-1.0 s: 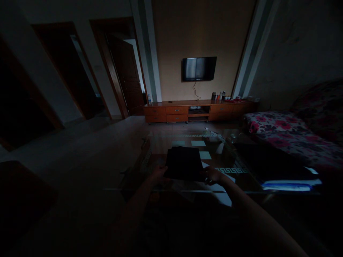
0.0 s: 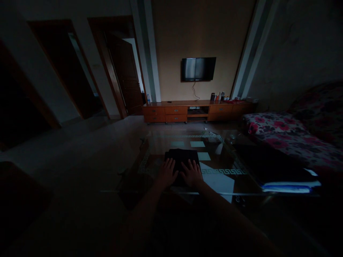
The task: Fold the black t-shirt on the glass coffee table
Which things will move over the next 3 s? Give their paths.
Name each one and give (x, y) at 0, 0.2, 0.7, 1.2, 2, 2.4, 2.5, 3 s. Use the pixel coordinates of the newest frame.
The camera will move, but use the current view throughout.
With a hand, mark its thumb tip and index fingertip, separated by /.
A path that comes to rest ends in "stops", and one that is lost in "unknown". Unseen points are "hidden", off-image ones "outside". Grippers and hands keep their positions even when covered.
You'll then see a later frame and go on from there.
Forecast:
black t-shirt: (182, 166) (181, 166) (184, 175) (185, 178) (183, 176) (181, 174) (181, 174) (182, 177)
left hand: (178, 171)/(176, 161) (179, 174)/(174, 162) (177, 176)/(178, 164) (179, 173)/(178, 167) (178, 170)/(172, 164) (179, 175)/(178, 165) (179, 175)/(179, 165) (175, 170)/(175, 168)
right hand: (181, 171)/(182, 162) (181, 174)/(182, 164) (183, 175)/(182, 165) (181, 171)/(184, 162) (184, 172)/(192, 164) (185, 171)/(189, 164) (180, 177)/(184, 169) (190, 169)/(195, 162)

